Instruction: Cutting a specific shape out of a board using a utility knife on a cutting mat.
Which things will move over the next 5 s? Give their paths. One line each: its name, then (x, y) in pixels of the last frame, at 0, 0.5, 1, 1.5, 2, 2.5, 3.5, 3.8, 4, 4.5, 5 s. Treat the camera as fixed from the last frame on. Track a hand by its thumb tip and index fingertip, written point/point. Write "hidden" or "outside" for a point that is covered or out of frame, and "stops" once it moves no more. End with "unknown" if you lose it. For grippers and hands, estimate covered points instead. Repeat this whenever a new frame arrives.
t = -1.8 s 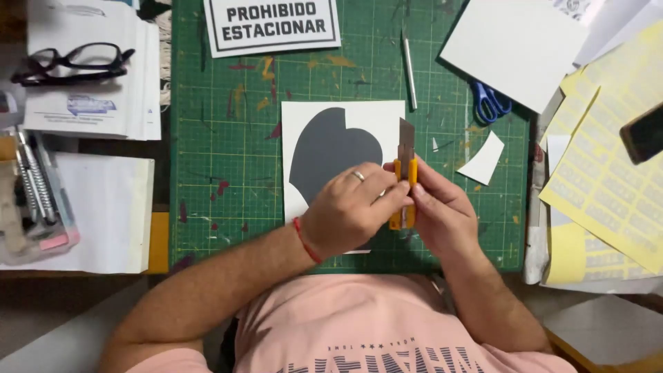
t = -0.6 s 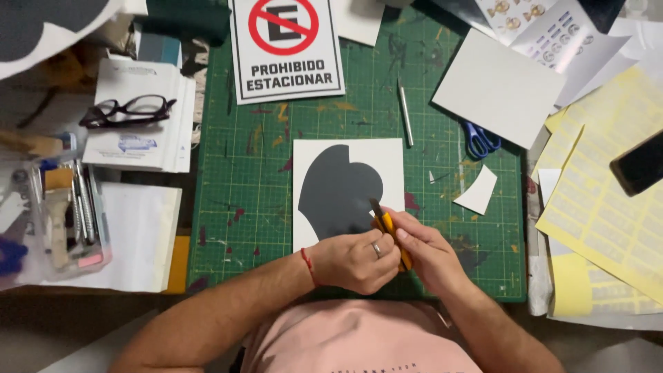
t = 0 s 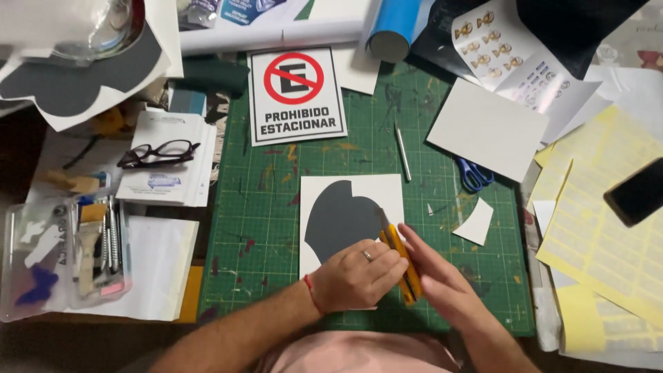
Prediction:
yellow utility knife: (400, 259) (433, 261) (465, 237) (409, 227) (405, 224) (404, 224) (396, 221) (395, 221) (395, 221) (395, 227) (395, 230)
left hand: (392, 270)/(406, 262) (389, 252)/(374, 226) (356, 263)/(346, 190) (363, 251)/(359, 183) (366, 251)/(360, 183) stops
right hand: (421, 276)/(402, 227) (415, 296)/(426, 253) (513, 298)/(459, 222) (420, 247)/(412, 220) (412, 240)/(409, 221) (411, 241)/(407, 219) (409, 245)/(397, 222) (405, 247)/(398, 228) (407, 249)/(394, 221) (408, 257)/(395, 229) (401, 266)/(399, 230)

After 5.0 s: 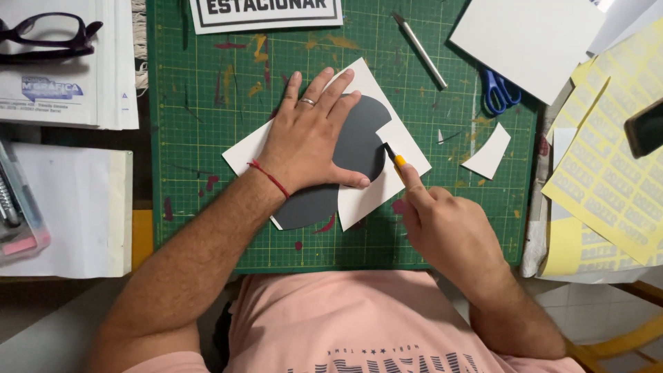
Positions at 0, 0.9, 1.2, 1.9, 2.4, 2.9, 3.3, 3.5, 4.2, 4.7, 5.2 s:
yellow utility knife: (400, 163) (414, 163) (423, 139) (402, 137) (392, 138) (393, 141) (394, 144) (394, 144) (397, 149) (398, 153) (398, 157)
white board with dark gray shape: (334, 152) (342, 167) (363, 184) (350, 185) stops
left hand: (366, 186)/(356, 93) (375, 188)/(338, 101) (383, 173)/(328, 157) (378, 184)/(367, 101) (379, 191)/(374, 100) (379, 190)/(375, 100) stops
right hand: (404, 205)/(404, 163) (426, 184)/(414, 155) (441, 147)/(422, 130) (420, 151)/(402, 137) (418, 161)/(390, 131) (420, 163)/(393, 135) (423, 168)/(396, 137) (423, 169)/(396, 138) (422, 179)/(401, 145) (418, 183)/(403, 146) (419, 188)/(403, 150)

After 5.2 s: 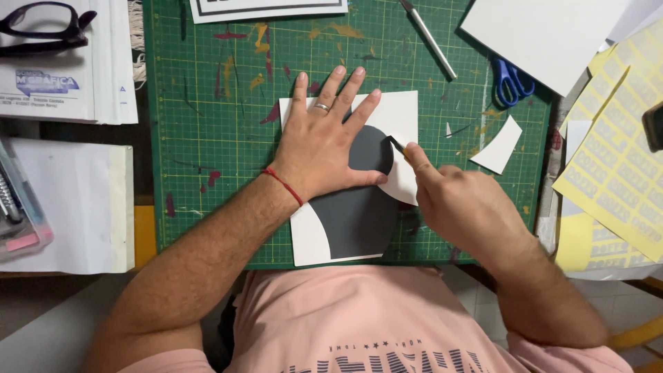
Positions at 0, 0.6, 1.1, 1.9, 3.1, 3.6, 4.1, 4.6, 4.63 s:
yellow utility knife: (405, 151) (407, 158) (406, 161) (450, 173) (386, 142) (385, 142) (386, 143) (379, 139) (378, 139)
white board with dark gray shape: (351, 179) (352, 179) (350, 179) (356, 180) (369, 191) stops
left hand: (385, 181)/(379, 91) (383, 179)/(380, 92) (384, 179)/(378, 91) (388, 184)/(375, 99) (372, 185)/(342, 86) (372, 186)/(342, 87) (372, 185)/(342, 87) (368, 181)/(348, 87) (368, 181)/(348, 89)
right hand: (426, 183)/(410, 144) (425, 192)/(411, 150) (419, 196)/(412, 152) (456, 199)/(450, 157) (409, 149)/(386, 139) (409, 148)/(385, 139) (410, 148)/(384, 140) (411, 151)/(377, 136) (411, 150)/(376, 136)

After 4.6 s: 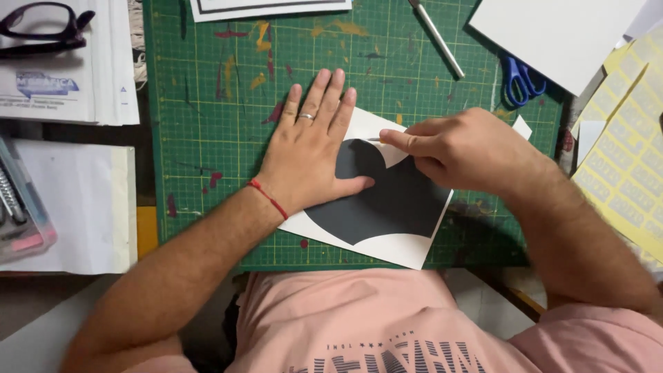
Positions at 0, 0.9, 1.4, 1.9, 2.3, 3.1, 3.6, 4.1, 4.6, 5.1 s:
yellow utility knife: (382, 140) (385, 142) (386, 144) (388, 148) (389, 149) (391, 152) (393, 154) (395, 157) stops
right hand: (417, 151)/(381, 136) (422, 154)/(383, 139) (423, 159)/(386, 141) (424, 166)/(388, 145) (424, 169)/(391, 145) (424, 175)/(393, 144) (426, 180)/(395, 147) (427, 186)/(398, 150) (425, 190)/(400, 155) (424, 194)/(401, 158)

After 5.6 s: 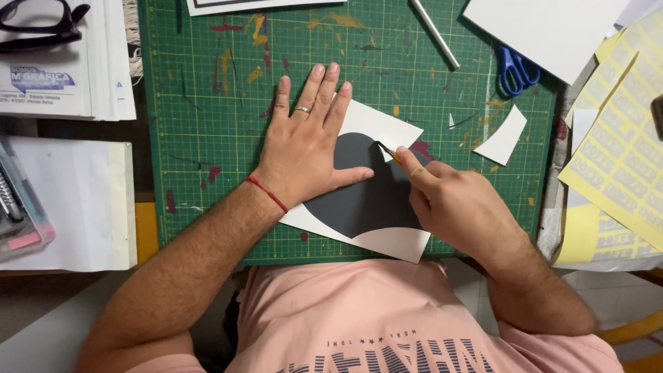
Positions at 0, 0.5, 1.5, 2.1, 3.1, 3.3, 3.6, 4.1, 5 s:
yellow utility knife: (395, 155) (395, 158) (397, 159) (398, 154) (402, 158) (402, 159) (404, 161) (405, 163) (408, 167)
white board with dark gray shape: (365, 185) (365, 186) (364, 185) (380, 186) stops
left hand: (372, 174)/(347, 83) (373, 173)/(348, 83) (373, 171)/(345, 91) (382, 172)/(373, 109) stops
right hand: (420, 189)/(398, 151) (417, 192)/(401, 156) (418, 192)/(402, 159) (430, 180)/(403, 152) (430, 187)/(405, 152) (429, 188)/(405, 153) (428, 189)/(406, 154) (426, 196)/(408, 158) (431, 198)/(410, 162)

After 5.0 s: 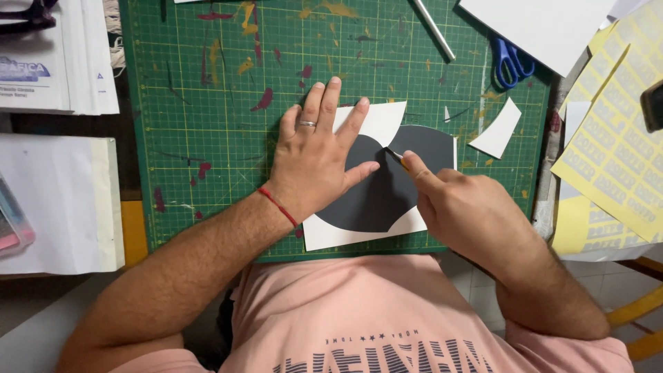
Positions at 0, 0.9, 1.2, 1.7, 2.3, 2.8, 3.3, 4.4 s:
yellow utility knife: (404, 162) (513, 179) (462, 171) (450, 162) (457, 140) (461, 133) (451, 111) (410, 172)
white board with dark gray shape: (376, 180) (397, 132) (387, 129) (371, 117) (379, 130) (379, 122) (355, 107) (363, 99)
left hand: (378, 166)/(363, 101) (332, 138)/(320, 129) (334, 151)/(331, 152) (347, 174)/(342, 156) (348, 177)/(355, 161) (355, 180)/(339, 158) (334, 154)/(278, 113) (381, 150)/(398, 102)
right hand: (427, 193)/(406, 156) (499, 191)/(503, 167) (448, 182)/(456, 162) (434, 169)/(444, 147) (435, 156)/(452, 128) (436, 149)/(453, 128) (430, 130)/(446, 102) (422, 193)/(414, 170)

